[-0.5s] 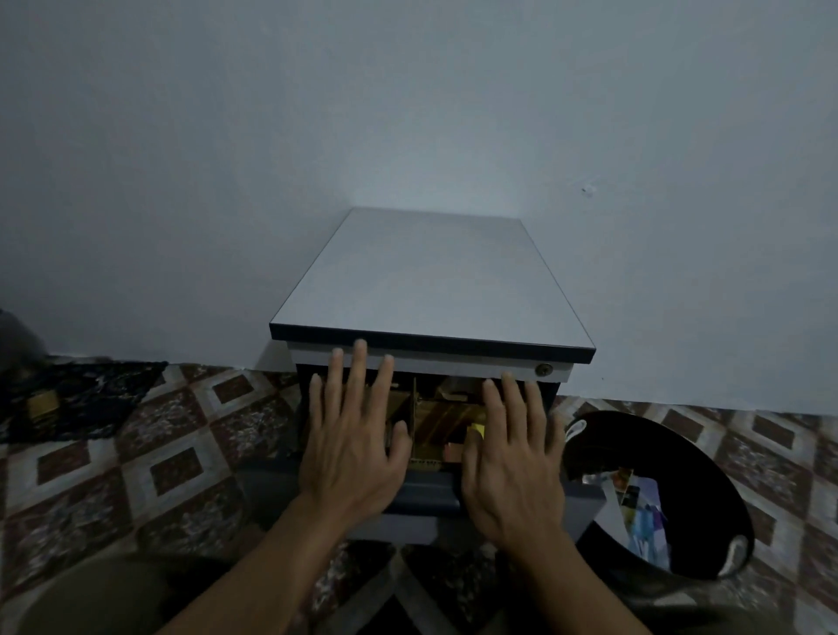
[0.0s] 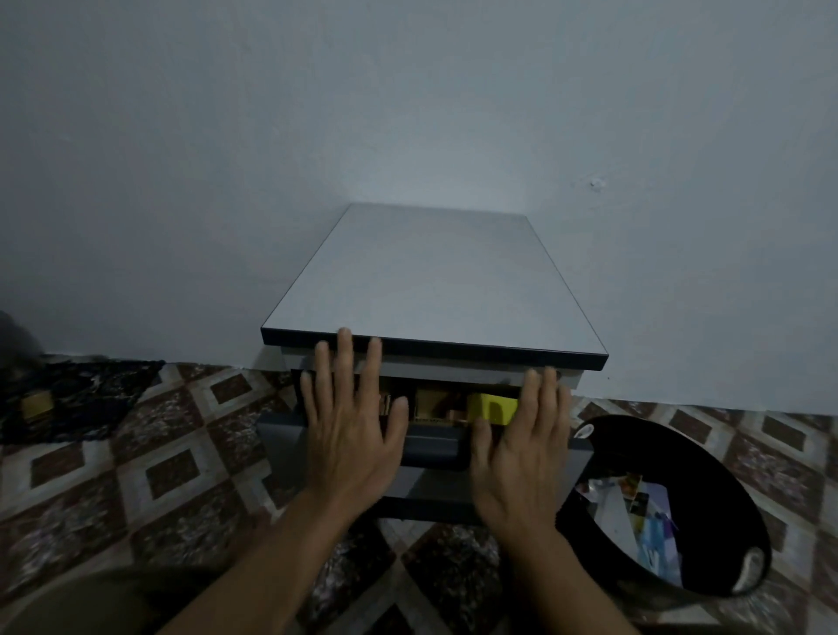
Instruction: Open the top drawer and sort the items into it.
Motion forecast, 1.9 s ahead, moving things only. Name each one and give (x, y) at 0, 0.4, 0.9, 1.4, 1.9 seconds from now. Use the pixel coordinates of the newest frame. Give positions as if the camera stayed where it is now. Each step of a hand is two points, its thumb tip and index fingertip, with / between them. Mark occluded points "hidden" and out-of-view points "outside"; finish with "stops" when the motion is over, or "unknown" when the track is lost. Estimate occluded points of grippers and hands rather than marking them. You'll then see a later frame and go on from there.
grey drawer with dark handle: (427, 453) (423, 452) (425, 402) stops
left hand: (400, 396)/(371, 341) (406, 463)/(318, 429) (403, 418)/(340, 379) (388, 395)/(357, 355) (388, 358)/(373, 302)
right hand: (485, 417)/(533, 374) (463, 467)/(536, 450) (465, 423)/(520, 398) (480, 420)/(501, 382) (482, 385)/(496, 321)

